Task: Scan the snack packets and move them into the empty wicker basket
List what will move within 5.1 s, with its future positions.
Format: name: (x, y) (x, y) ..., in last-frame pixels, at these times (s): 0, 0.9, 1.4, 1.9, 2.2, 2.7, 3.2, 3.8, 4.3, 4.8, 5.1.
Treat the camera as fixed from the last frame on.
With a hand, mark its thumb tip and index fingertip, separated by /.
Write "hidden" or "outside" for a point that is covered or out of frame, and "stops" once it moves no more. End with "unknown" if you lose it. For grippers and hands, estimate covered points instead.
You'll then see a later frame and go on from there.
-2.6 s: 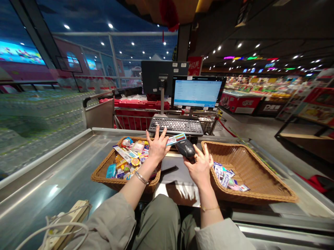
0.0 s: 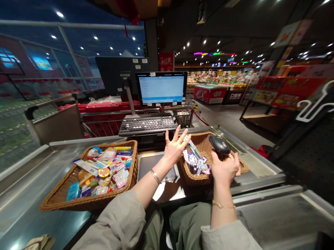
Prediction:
black handheld barcode scanner: (220, 145) (192, 142) (172, 142) (160, 144) (156, 144) (157, 145) stops
left hand: (184, 145)/(191, 137) (159, 151)/(157, 138) (134, 156)/(132, 142) (114, 164)/(113, 154) (119, 170)/(118, 167) (113, 162)/(112, 167) (102, 151)/(104, 157) (109, 166)/(113, 164) (111, 166)/(109, 167) (109, 173)/(110, 171) (108, 179)/(110, 173)
right hand: (212, 151)/(216, 154) (187, 149)/(190, 150) (168, 151)/(172, 151) (156, 152)/(160, 152) stops

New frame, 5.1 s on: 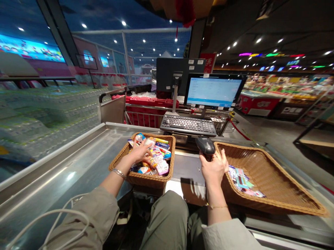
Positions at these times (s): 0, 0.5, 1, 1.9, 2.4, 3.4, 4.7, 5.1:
black handheld barcode scanner: (206, 147) (205, 146) (201, 146) (195, 148) (199, 147) (241, 153) (248, 150) (217, 140)
yellow-orange candy stick: hidden (148, 152) (163, 136) (180, 136) (182, 135) (212, 147) hidden (239, 177)
left hand: (150, 162)/(151, 158) (149, 153)/(148, 152) (164, 140)/(160, 140) (181, 139)/(179, 139) (183, 139)/(181, 139) (213, 147)/(211, 148) (214, 153)/(216, 142) unknown
right hand: (201, 152)/(203, 154) (202, 152)/(203, 154) (200, 154)/(201, 153) (199, 159)/(197, 152) (201, 158)/(201, 151) (236, 159)/(239, 160) (242, 157)/(244, 160) (215, 147)/(217, 148)

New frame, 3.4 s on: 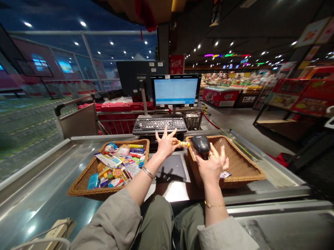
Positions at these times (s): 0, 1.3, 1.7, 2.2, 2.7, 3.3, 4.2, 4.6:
black handheld barcode scanner: (201, 145) (207, 141) (181, 137) (166, 139) (161, 142) stops
yellow-orange candy stick: (183, 144) hidden (208, 165) stops
white and orange chocolate egg: hidden hidden hidden (142, 158) (142, 158) (142, 160) (140, 160) (134, 160)
left hand: (180, 144)/(179, 145) (183, 149)/(184, 138) unknown
right hand: (198, 151)/(201, 151) (202, 148)/(205, 150) (180, 144)/(183, 144) (166, 145)/(168, 145) (160, 148)/(163, 148) (162, 148)/(164, 149) stops

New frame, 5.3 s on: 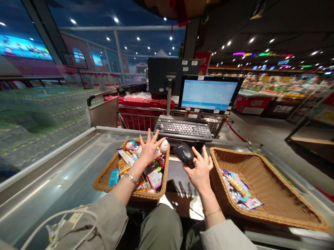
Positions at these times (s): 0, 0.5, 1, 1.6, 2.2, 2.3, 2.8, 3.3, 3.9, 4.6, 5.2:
black handheld barcode scanner: (184, 153) (185, 154) (185, 153) (186, 154) (189, 154) (189, 154) (192, 155) (202, 154) (234, 160) (276, 172) (289, 178)
white and orange chocolate egg: (164, 146) (169, 142) (171, 141) (172, 141) (174, 141) (174, 141) (176, 141) (182, 141) (197, 146) (216, 156) (232, 171)
left hand: (161, 152)/(165, 138) (167, 148)/(170, 135) (169, 148)/(171, 135) (170, 148)/(173, 135) (173, 147)/(176, 134) (173, 147)/(177, 134) (175, 147)/(179, 134) (182, 149)/(185, 134) (200, 155)/(206, 140) (222, 167)/(235, 151) (231, 164)/(235, 152)
right hand: (185, 163)/(186, 160) (186, 164)/(187, 160) (187, 164)/(187, 161) (187, 164)/(187, 161) (190, 164)/(190, 160) (191, 164)/(190, 160) (193, 164)/(193, 160) (201, 166)/(202, 163) (230, 169)/(232, 166) (266, 178)/(268, 180) (275, 181)/(277, 186)

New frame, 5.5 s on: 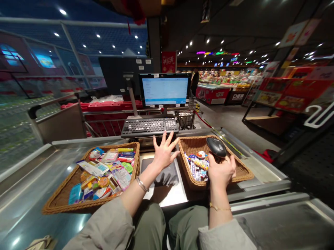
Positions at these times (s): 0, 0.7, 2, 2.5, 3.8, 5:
black handheld barcode scanner: (216, 147) (183, 145) (155, 150) (157, 150) (159, 151) (155, 152)
pink and white snack packet: (122, 176) (122, 176) (122, 176) (122, 176) (114, 178) (119, 152)
right hand: (209, 153)/(212, 156) (179, 153)/(183, 152) (153, 159)/(156, 156) (155, 158)/(158, 156) (156, 158)/(161, 156) (155, 161)/(157, 159)

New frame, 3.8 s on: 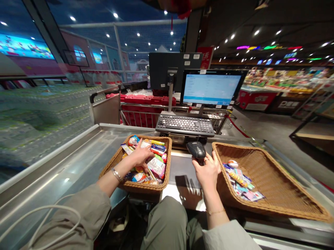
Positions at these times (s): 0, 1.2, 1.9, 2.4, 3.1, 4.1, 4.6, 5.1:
black handheld barcode scanner: (196, 151) (192, 151) (190, 153) (189, 153) (189, 154) (215, 153) (239, 157) (255, 160)
pink and white snack packet: (157, 167) (166, 143) (173, 144) (174, 144) (175, 143) (194, 146) (210, 150) (227, 155)
left hand: (150, 170)/(155, 159) (158, 148)/(162, 136) (164, 148)/(168, 136) (165, 149)/(169, 136) (166, 148)/(170, 136) (183, 151)/(187, 136) unknown
right hand: (194, 158)/(197, 156) (192, 160)/(194, 159) (193, 163)/(192, 159) (193, 163)/(192, 160) (193, 164)/(192, 160) (215, 163)/(216, 160) (235, 164)/(237, 165) (249, 168)/(252, 167)

